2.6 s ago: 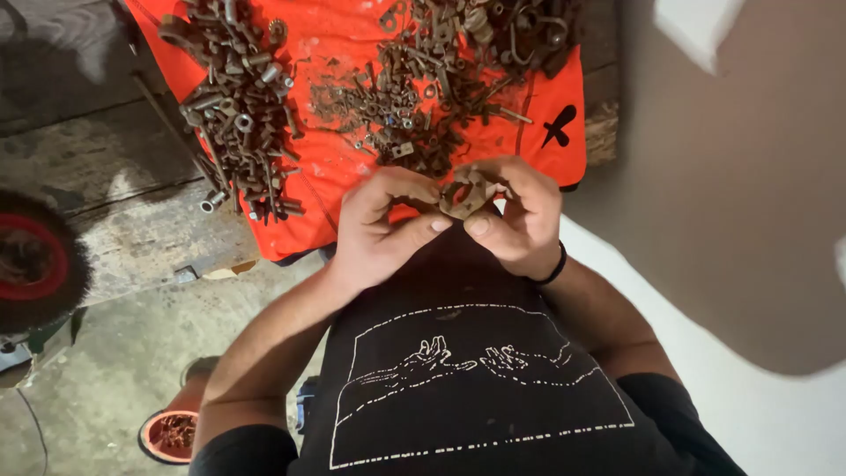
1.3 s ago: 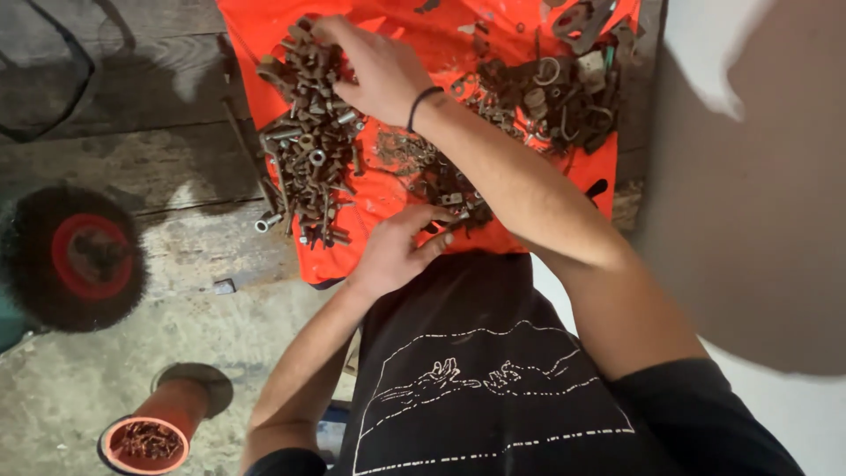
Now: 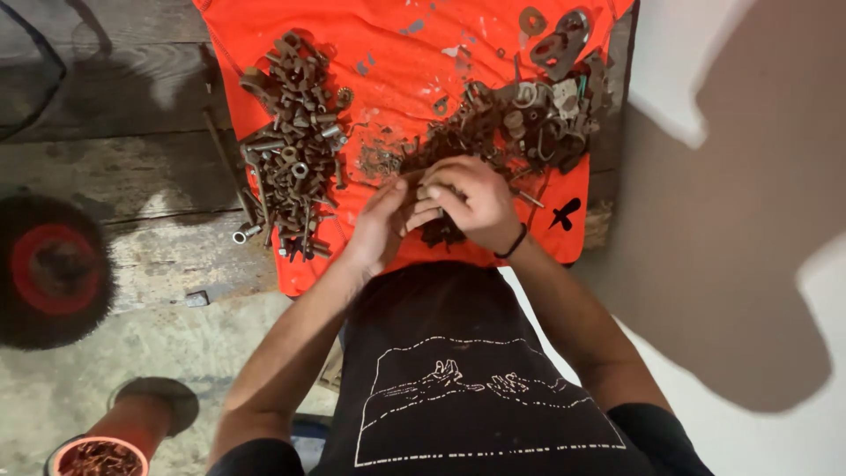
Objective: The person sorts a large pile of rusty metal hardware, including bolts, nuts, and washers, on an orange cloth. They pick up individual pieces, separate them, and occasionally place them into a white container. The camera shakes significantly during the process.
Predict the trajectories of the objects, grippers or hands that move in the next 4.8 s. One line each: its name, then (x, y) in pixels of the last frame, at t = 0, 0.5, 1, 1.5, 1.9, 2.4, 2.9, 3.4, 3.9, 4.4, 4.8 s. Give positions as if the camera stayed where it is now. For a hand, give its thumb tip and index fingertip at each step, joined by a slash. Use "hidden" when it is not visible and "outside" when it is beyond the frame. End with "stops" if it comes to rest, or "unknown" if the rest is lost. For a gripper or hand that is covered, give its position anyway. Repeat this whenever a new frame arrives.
small rusty metal clip: (428, 192) (447, 178) (463, 84) hidden hidden hidden hidden hidden hidden hidden hidden
small rusty scrap piece: hidden hidden hidden hidden hidden hidden hidden (446, 74) (423, 188) (510, 260) hidden
left hand: (403, 182)/(427, 174) (414, 194)/(426, 177) (291, 128)/(287, 107) (375, 174)/(376, 160) (390, 190)/(391, 176) (396, 215)/(398, 197) (406, 216)/(409, 200) (403, 221)/(405, 202) (418, 206)/(413, 171) (449, 179)/(455, 150) (467, 131)/(477, 117)
right hand: (435, 189)/(432, 181) (449, 181)/(448, 174) (469, 100)/(466, 85) (451, 94)/(448, 81) (453, 85)/(455, 72) (363, 65)/(362, 32) (448, 101)/(441, 92) (449, 81)/(448, 70) (438, 187)/(430, 187) (515, 266)/(505, 259) (554, 360)/(543, 352)

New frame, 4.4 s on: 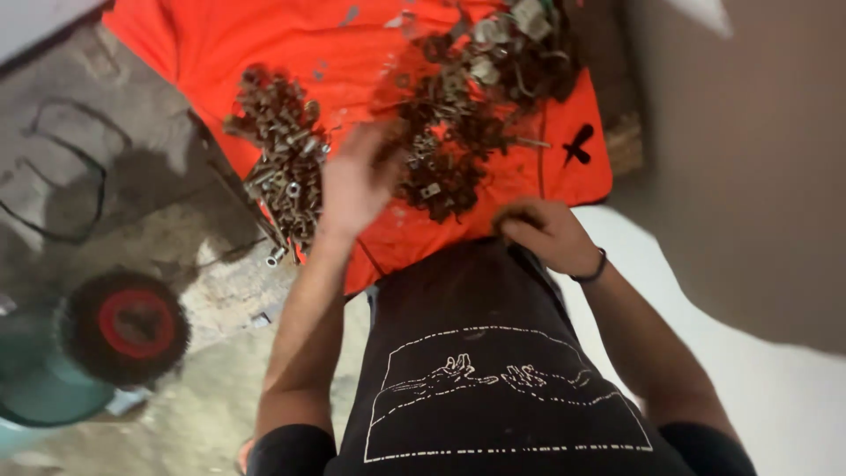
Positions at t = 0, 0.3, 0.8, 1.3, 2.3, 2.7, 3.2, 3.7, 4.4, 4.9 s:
short rusty bolt with nut: hidden hidden hidden hidden (512, 227) (530, 215) (528, 275) (524, 267) hidden hidden
left hand: (405, 158)/(400, 126) (430, 96)/(435, 77) unknown
right hand: (508, 227)/(497, 222) (595, 309)/(582, 303) (563, 310)/(558, 308) (560, 269)/(555, 264) (518, 242)/(513, 216) (528, 229)/(525, 212) (528, 282)/(533, 267) (526, 265)/(521, 254) (511, 198)/(505, 183) (500, 199)/(509, 185)

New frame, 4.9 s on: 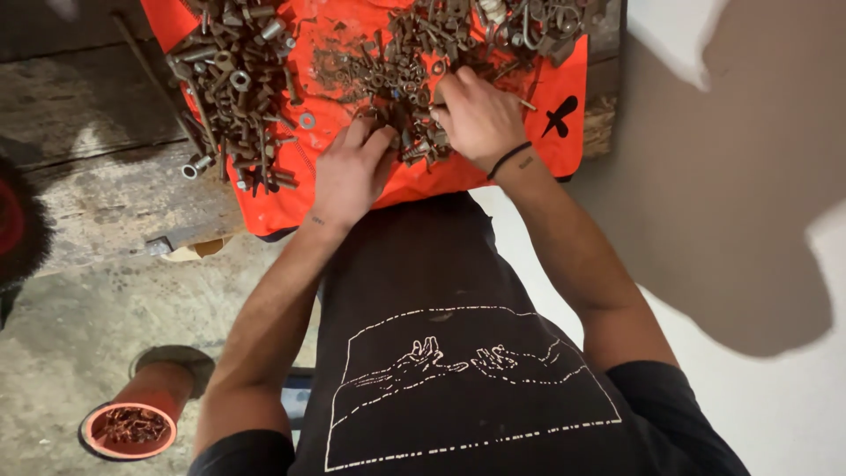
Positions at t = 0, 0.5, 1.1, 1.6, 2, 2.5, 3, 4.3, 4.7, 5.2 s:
rusty threaded fitting: hidden hidden hidden hidden hidden (460, 157) (211, 75) hidden hidden hidden
left hand: (393, 151)/(392, 130) (395, 160)/(393, 134) (389, 156)/(390, 135) (388, 159)/(389, 138) (389, 157)/(392, 137) (449, 179)/(451, 131) (240, 64)/(230, 40) (262, 48)/(260, 32) (295, 72)/(285, 39) (430, 51)/(442, 22)
right hand: (435, 113)/(449, 98) (531, 9)/outside (539, 10)/outside (492, 40)/(480, 26) (490, 37)/(478, 26) (485, 153)/(480, 131) (461, 131)/(455, 99) (478, 44)/(480, 19) (469, 44)/(471, 7) (479, 90)/(481, 66)

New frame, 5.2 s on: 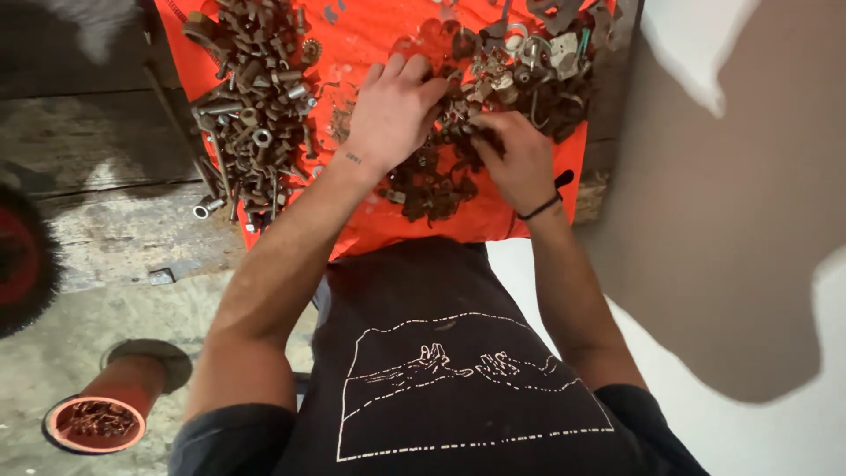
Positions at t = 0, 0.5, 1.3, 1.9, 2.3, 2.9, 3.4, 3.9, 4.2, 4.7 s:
small grey metal fastener: hidden (485, 131) (402, 188) hidden hidden hidden hidden hidden hidden hidden
thin metal rod: hidden hidden hidden hidden hidden hidden hidden (429, 196) (434, 208) (443, 218)
left hand: (433, 107)/(445, 85) (351, 129)/(349, 129) (392, 198)/(382, 194) (417, 217)/(413, 204) (403, 213)/(399, 198) (395, 204)/(388, 187) (394, 200)/(401, 182) (420, 201)/(422, 180) (399, 212)/(395, 203) (406, 226)/(401, 218)
right hand: (474, 141)/(477, 122) (485, 136)/(474, 132) (421, 183)/(418, 173) (481, 132)/(489, 117) (515, 97)/(522, 91) (513, 113)/(526, 105) (476, 152)/(481, 145) (437, 204)/(439, 188) (457, 221)/(460, 204) (473, 225)/(471, 210)

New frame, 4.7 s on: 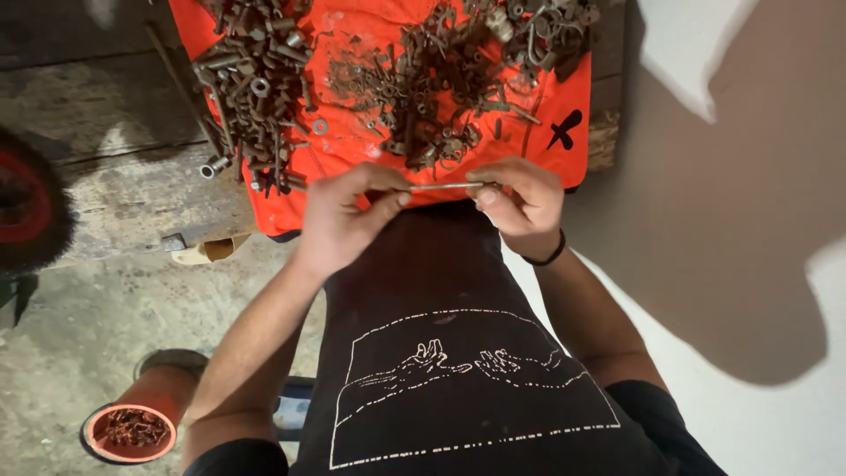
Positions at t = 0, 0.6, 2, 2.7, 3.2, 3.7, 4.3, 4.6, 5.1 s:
dark rusty bolt: hidden hidden (432, 77) (422, 172) (382, 192) (323, 173) hidden hidden hidden
left hand: (404, 197)/(398, 189) (424, 224)/(423, 191) (411, 114)/(426, 68) (397, 192)/(403, 152) (376, 221)/(367, 195) (347, 178)/(331, 169) (368, 113)/(366, 88) (386, 149)/(389, 126) (399, 189)/(391, 168)
right hand: (476, 193)/(473, 178) (583, 22)/(587, 9) (449, 127)/(454, 85) (412, 188)/(416, 172) (382, 199)/(374, 180) (393, 121)/(385, 102) (497, 116)/(495, 101) (551, 153)/(548, 141) (408, 180)/(405, 127)

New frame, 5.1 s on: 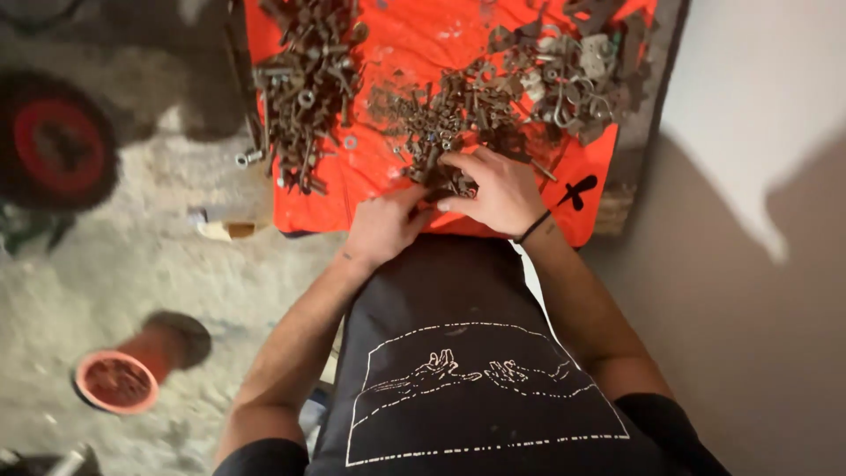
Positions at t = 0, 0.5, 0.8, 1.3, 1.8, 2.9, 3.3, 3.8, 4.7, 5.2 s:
small round metal bushing: hidden hidden (481, 188) (488, 225) (644, 84) hidden hidden hidden hidden hidden
left hand: (430, 214)/(426, 194) (440, 196)/(436, 158) (450, 193)/(451, 159) (467, 223)/(472, 208) (452, 218)/(456, 198) (403, 149)/(400, 130) (425, 175)/(433, 153) (469, 211)/(472, 187) (400, 149)/(389, 109) (458, 200)/(462, 177)
right hand: (441, 207)/(447, 161) (473, 182)/(473, 166) (478, 197)/(486, 169) (483, 222)/(492, 214) (636, 91)/(653, 96) (483, 212)/(487, 184) (491, 205)/(490, 181) (493, 197)/(503, 184) (439, 150)/(443, 129) (486, 201)/(490, 181)

